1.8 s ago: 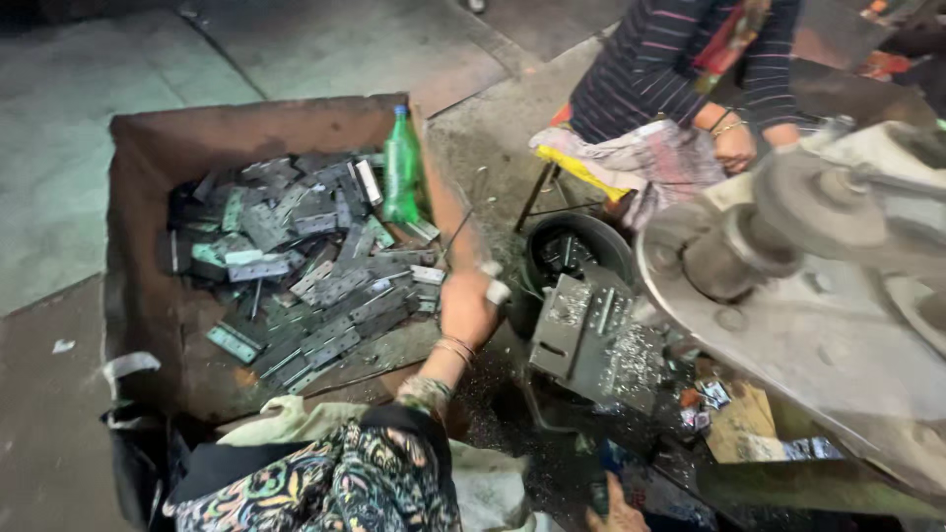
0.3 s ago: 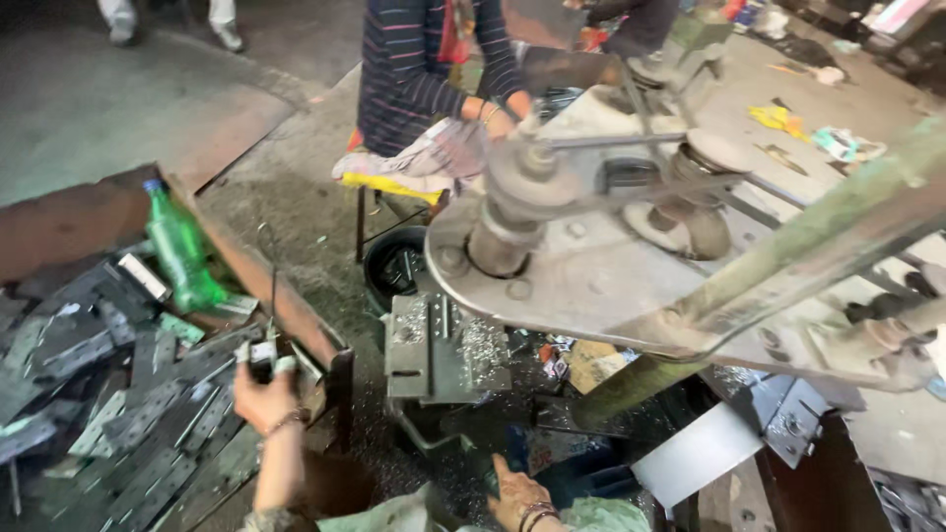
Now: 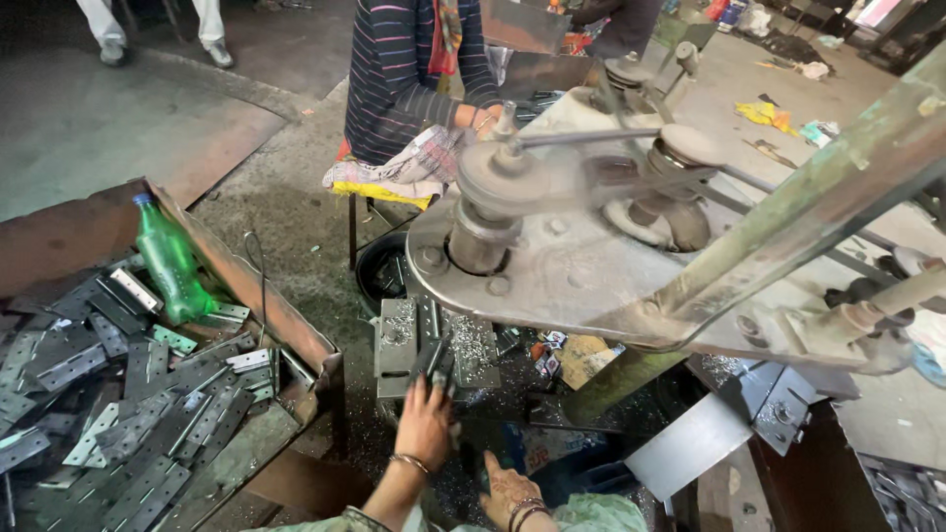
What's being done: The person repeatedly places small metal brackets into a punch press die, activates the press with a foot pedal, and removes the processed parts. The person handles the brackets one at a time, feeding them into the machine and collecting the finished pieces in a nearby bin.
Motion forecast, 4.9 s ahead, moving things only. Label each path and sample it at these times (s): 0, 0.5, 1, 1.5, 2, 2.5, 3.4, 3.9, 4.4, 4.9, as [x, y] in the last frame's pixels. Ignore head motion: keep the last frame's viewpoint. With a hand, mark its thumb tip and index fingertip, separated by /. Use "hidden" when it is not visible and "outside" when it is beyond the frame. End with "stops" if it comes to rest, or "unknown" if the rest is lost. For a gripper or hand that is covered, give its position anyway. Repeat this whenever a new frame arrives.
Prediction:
dark steel hinge: [433, 364] [426, 349] [423, 336] [426, 335] [424, 329] [427, 319] [438, 380] [443, 355] [432, 349] [431, 349]
machine lever with dark grip: [473, 464] [462, 465] [459, 492] [460, 498] [459, 494] [463, 498] [467, 441] [472, 449] [477, 457] [471, 470]
left hand: [456, 414]/[446, 382] [430, 393]/[430, 368] [424, 385]/[426, 364] [418, 369]/[415, 355] [415, 352]/[417, 332] [417, 334]/[418, 315] [417, 417]/[424, 393] [409, 367]/[398, 340] [431, 383]/[425, 374] [431, 382]/[423, 373]
right hand: [482, 499]/[491, 448] [473, 501]/[483, 449] [463, 513]/[477, 470] [464, 526]/[477, 472] [462, 521]/[479, 469] [462, 527]/[479, 472] [469, 455]/[486, 424] [467, 383]/[462, 362] [480, 484]/[491, 437] [479, 507]/[491, 452]

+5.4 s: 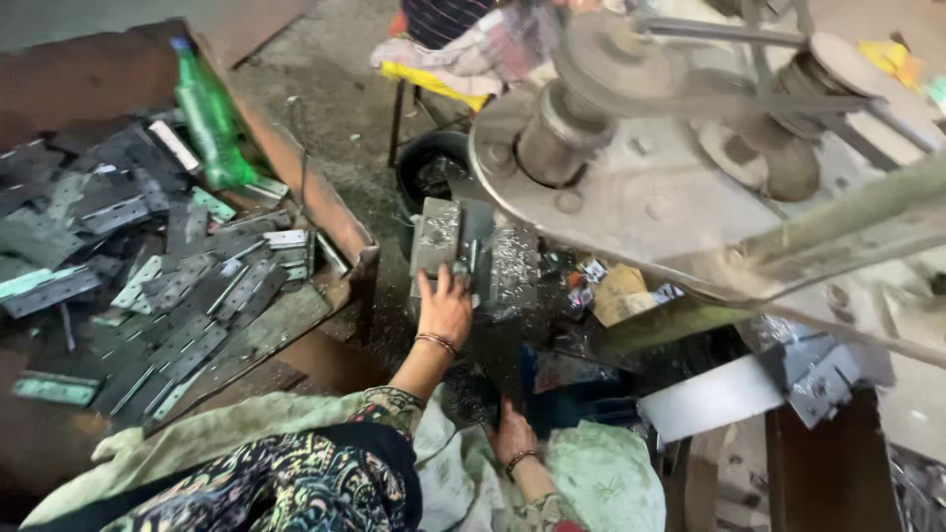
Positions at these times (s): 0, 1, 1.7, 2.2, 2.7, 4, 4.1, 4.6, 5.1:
dark steel hinge: [475, 259] [477, 231] [478, 221] [476, 222] [476, 222] [476, 222] [476, 222] hidden hidden
dark steel hinge: hidden hidden hidden [267, 282] [273, 284] [470, 272] [471, 264] [475, 257] [477, 254]
machine lever with dark grip: [488, 406] [490, 408] [500, 404] [524, 380] [541, 384] [495, 376] [494, 377] [490, 413] [505, 384]
left hand: [470, 305]/[467, 290] [468, 272]/[467, 259] [474, 246]/[475, 225] [261, 296]/[236, 279] [288, 287]/[267, 260] [482, 324]/[471, 314] [484, 316]/[473, 307] [486, 301]/[479, 289] [477, 292]/[473, 278]
right hand: [487, 432]/[508, 389] [482, 428]/[507, 389] [500, 425]/[516, 382] [525, 399]/[538, 355] [541, 394]/[543, 349] [500, 403]/[511, 357] [499, 404]/[510, 359] [486, 431]/[508, 389] [508, 414]/[523, 373]

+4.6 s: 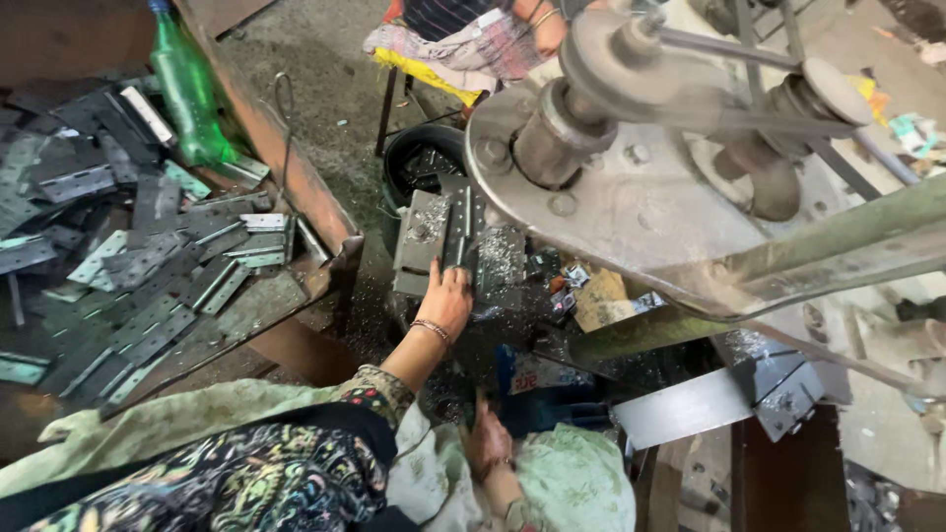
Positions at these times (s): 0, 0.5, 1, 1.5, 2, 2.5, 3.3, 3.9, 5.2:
dark steel hinge: [461, 251] [464, 248] [463, 239] [465, 241] [466, 230] [465, 215] [471, 215] [457, 280] [465, 274]
machine lever with dark grip: [466, 411] [483, 382] [482, 385] [471, 399] [470, 403] [471, 402] [468, 400] [475, 374] [476, 369]
left hand: [470, 297]/[464, 284] [461, 287]/[458, 272] [459, 281]/[454, 275] [459, 273]/[455, 265] [465, 261]/[457, 249] [465, 250]/[465, 240] [460, 247]/[459, 236] [436, 321]/[443, 301] [458, 309]/[452, 301]
right hand: [460, 429]/[485, 387] [484, 412]/[501, 372] [482, 411]/[501, 372] [466, 426]/[488, 389] [462, 423]/[486, 387] [462, 431]/[487, 394] [457, 421]/[485, 384] [472, 398]/[493, 363] [473, 383]/[486, 346]

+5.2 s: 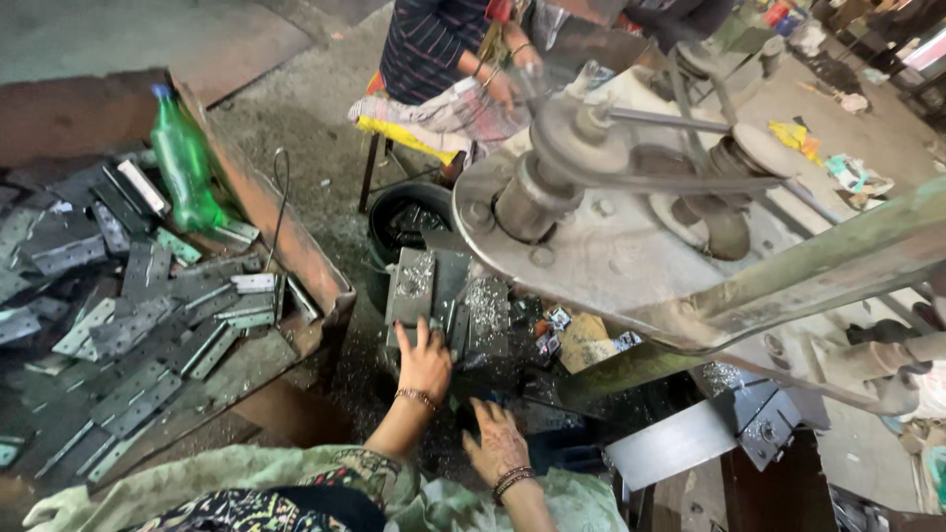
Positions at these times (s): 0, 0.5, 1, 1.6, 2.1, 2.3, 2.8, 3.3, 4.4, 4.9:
dark steel hinge: [451, 325] [450, 305] [446, 307] [446, 305] [447, 303] [450, 292] [450, 283] [450, 278] stops
dark steel hinge: hidden hidden hidden hidden hidden hidden hidden hidden [192, 354] [207, 328]
machine lever with dark grip: [467, 420] [466, 450] [472, 428] [470, 430] [466, 445] [470, 435] [473, 433] [467, 445] [500, 433] [498, 442]
left hand: [446, 360]/[440, 353] [454, 348]/[442, 340] [459, 352]/[447, 342] [460, 353]/[449, 345] [451, 348]/[443, 338] [449, 333]/[441, 325] [445, 319]/[441, 313] [444, 310]/[440, 301] [234, 346]/[202, 325] [217, 326]/[213, 324]
right hand: [465, 434]/[476, 396] [461, 477]/[485, 433] [476, 460]/[488, 416] [477, 461]/[486, 420] [464, 474]/[484, 428] [472, 466]/[485, 432] [473, 462]/[487, 421] [469, 472]/[487, 428] [496, 453]/[510, 408] [498, 465]/[510, 420]

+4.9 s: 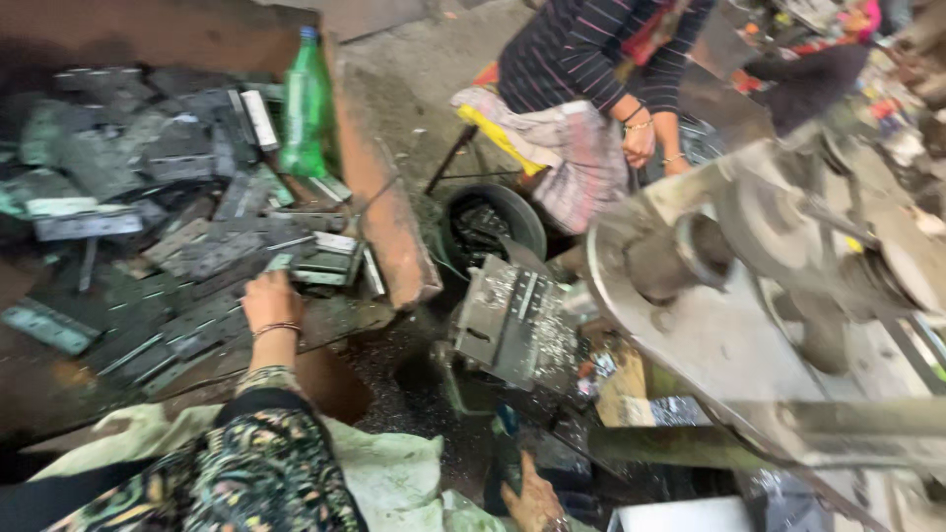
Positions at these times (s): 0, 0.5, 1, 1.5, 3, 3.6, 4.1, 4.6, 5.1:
dark steel hinge: [275, 272] [357, 253] [496, 337] [503, 323] [510, 301] [519, 290] [496, 336] [494, 364] [503, 340]
machine lever with dark grip: [510, 467] [488, 450] [480, 442] [482, 450] [464, 464] [463, 465] [487, 443] [515, 411] [508, 424]
left hand: [285, 273]/[281, 269] [355, 258]/[347, 244] [489, 383]/[494, 354] [504, 365]/[502, 342] [503, 324]/[498, 313] [509, 316]/[507, 305] [483, 378]/[481, 357] [474, 360]/[485, 344] [487, 331]/[490, 297]
right hand: [505, 490]/[526, 448] [486, 481]/[508, 442] [477, 472]/[501, 433] [479, 483]/[503, 443] [451, 494]/[481, 458] [451, 484]/[484, 452] [482, 469]/[506, 437] [506, 415]/[530, 399] [527, 369]/[532, 359]

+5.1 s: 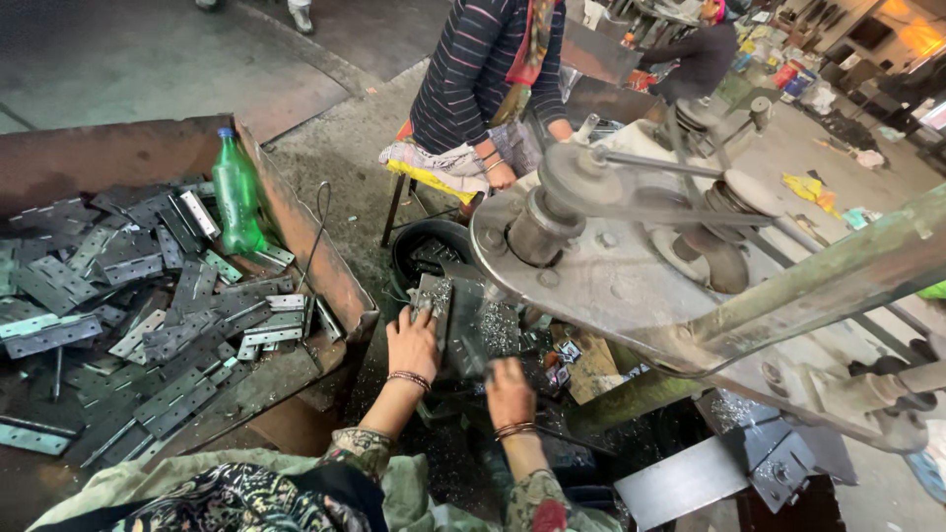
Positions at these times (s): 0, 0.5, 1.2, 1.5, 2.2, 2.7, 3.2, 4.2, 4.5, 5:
dark steel hinge: [470, 355] [463, 341] [461, 328] [463, 319] [467, 310] [469, 302] stops
dark steel hinge: hidden hidden hidden hidden hidden hidden hidden [197, 363] [199, 361] [319, 275]
machine lever with dark grip: [490, 430] [485, 444] [479, 465] [467, 487] [475, 482] [473, 487] [501, 467] [498, 472] stops
left hand: [442, 344]/[438, 313] [464, 373]/[457, 370] [457, 360]/[452, 354] [454, 350]/[454, 333] [461, 336]/[458, 328] [460, 335]/[460, 327] [217, 347]/[213, 344] [199, 381]/[193, 372] [216, 372]/[217, 359] [319, 287]/[296, 266]
right hand: [494, 373]/[496, 362] [483, 460]/[498, 424] [481, 501]/[496, 450] [458, 514]/[480, 467] [472, 509]/[493, 458] [465, 510]/[486, 469] [498, 488]/[512, 444] [494, 492]/[509, 448] stops

